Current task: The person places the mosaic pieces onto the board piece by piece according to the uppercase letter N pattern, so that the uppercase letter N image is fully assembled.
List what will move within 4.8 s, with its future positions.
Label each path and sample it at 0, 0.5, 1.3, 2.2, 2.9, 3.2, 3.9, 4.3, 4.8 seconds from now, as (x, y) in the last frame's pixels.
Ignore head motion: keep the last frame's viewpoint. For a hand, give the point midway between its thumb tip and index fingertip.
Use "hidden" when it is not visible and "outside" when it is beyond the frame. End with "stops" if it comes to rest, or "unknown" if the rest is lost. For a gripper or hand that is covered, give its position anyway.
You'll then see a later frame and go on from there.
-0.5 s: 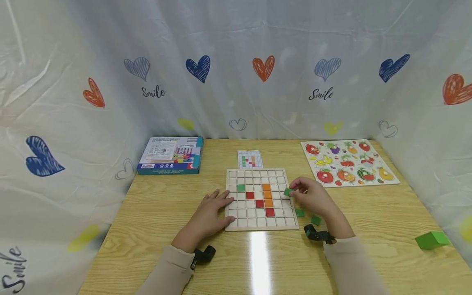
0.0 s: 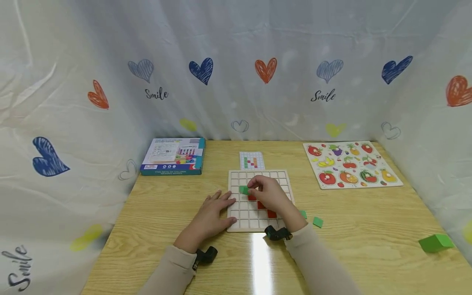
green square mosaic tile: (303, 215) (303, 215) (303, 215) (303, 215) (303, 210) (306, 204) (263, 196) (244, 200) (244, 205)
right hand: (246, 190) (242, 193) (242, 197) (293, 201) (300, 212) (302, 207) (262, 195) (243, 198) (242, 203)

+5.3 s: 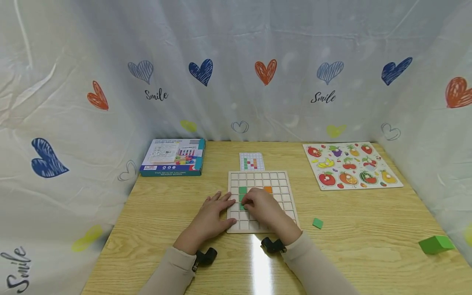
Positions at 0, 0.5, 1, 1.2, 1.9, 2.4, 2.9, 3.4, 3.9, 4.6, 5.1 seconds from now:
green square mosaic tile: (318, 223) (318, 223) (318, 223) (318, 223) (318, 218) (313, 207) (253, 206) (243, 214) stops
right hand: (241, 207) (259, 196) (300, 204) (311, 215) (313, 220) (309, 207) (252, 205) (242, 212) (242, 217) (242, 212) (293, 166)

